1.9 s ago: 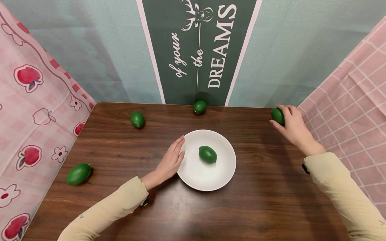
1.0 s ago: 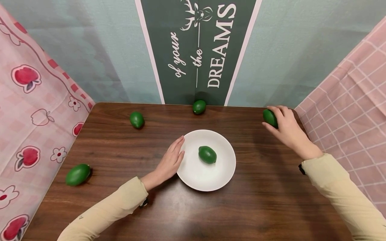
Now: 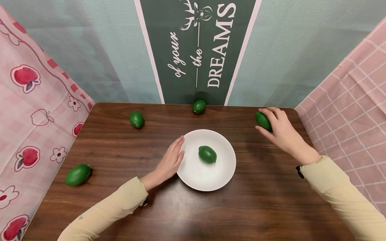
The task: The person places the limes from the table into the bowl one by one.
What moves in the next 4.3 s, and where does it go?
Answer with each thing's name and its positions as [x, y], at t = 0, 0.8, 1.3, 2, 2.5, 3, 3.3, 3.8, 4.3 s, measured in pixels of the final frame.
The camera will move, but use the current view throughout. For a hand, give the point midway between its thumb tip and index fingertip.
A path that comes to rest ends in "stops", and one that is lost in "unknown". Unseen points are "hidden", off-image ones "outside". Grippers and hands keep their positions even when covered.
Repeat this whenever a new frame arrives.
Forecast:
green lime: [264, 122] [256, 125] [253, 129] [247, 133] [244, 135] [239, 137] [237, 139] [232, 143] [227, 148]
right hand: [265, 119] [257, 123] [252, 126] [246, 132] [241, 135] [236, 138] [234, 140] [229, 145] [224, 151]

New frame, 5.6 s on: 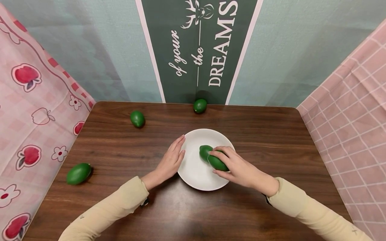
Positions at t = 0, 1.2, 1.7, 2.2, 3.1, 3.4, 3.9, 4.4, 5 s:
green lime: [218, 161] [196, 160] stops
right hand: [216, 165] [212, 171] [214, 165] [219, 158] [226, 143] [229, 143] [228, 147] [230, 146] unknown

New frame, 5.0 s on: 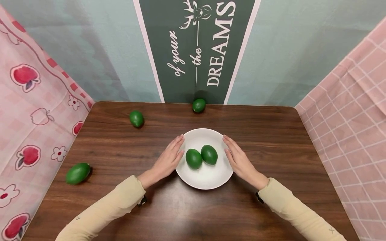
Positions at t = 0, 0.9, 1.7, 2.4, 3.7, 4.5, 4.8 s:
left hand: [187, 145] [178, 145] [166, 148] [157, 152] [134, 155] [120, 157] [113, 158]

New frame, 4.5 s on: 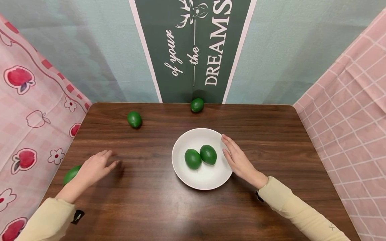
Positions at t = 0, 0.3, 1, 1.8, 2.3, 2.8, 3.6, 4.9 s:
green lime: [74, 175] [74, 175] [74, 175] [74, 175] [74, 175] [78, 175] [82, 172] [88, 165]
left hand: [118, 159] [111, 160] [99, 162] [92, 165] [91, 167] [87, 170] [87, 173] [93, 168]

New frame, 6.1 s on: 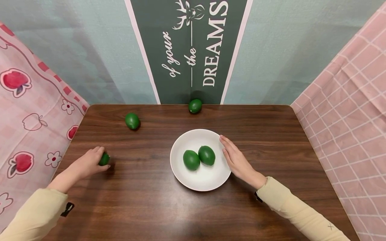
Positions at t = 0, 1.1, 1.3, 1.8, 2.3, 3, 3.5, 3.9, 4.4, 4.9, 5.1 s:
green lime: [102, 159] [114, 155] [115, 155] [121, 154] [126, 153] [133, 151] [140, 150] [144, 148] [147, 148] [149, 145] [150, 144]
left hand: [108, 162] [120, 157] [122, 157] [128, 156] [133, 156] [140, 154] [146, 152] [150, 151] [153, 150] [155, 148] [157, 146]

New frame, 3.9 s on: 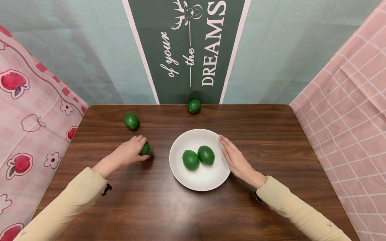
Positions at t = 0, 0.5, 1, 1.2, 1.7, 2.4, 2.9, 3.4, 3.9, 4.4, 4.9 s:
green lime: [143, 149] [146, 148] [148, 145] [149, 145] [154, 141] [160, 135] [165, 134] [170, 135] [174, 138] [179, 142] [183, 147]
left hand: [149, 151] [152, 150] [154, 148] [156, 146] [160, 142] [168, 136] [173, 135] [178, 136] [183, 139] [187, 143] [192, 148]

